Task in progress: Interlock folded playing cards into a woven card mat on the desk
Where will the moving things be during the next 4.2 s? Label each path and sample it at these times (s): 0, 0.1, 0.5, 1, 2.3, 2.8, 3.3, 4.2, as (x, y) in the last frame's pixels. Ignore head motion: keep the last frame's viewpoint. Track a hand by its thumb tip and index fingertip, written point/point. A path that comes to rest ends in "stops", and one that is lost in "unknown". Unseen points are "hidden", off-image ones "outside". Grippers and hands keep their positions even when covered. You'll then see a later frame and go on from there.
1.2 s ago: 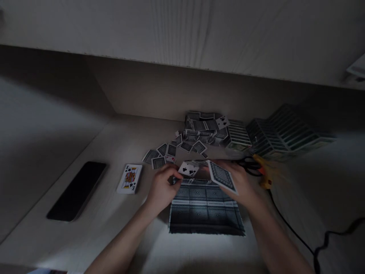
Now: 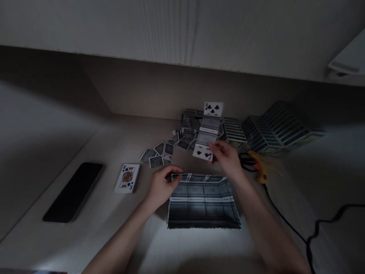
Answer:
folded strip of joined playing cards: (208, 131) (213, 123) (202, 120) stops
box woven from playing cards: (204, 202) (204, 202) (203, 202) (203, 200) (200, 170) (199, 166) (199, 166) (204, 171)
king of clubs playing card: (127, 177) (127, 177) (127, 177) (127, 177) hidden (128, 169) (195, 199) (230, 174)
left hand: (180, 176)/(183, 173) (180, 176)/(183, 173) (181, 176)/(184, 173) (178, 169)/(181, 168) (139, 172)/(140, 172) (134, 175)/(137, 174) (185, 182)/(185, 178) (193, 162)/(175, 176)
right hand: (208, 145)/(210, 149) (212, 135)/(215, 140) (204, 127)/(200, 130) (221, 139)/(219, 143) (207, 151)/(207, 150) (227, 146)/(223, 145) (195, 199)/(189, 189) (230, 177)/(228, 158)

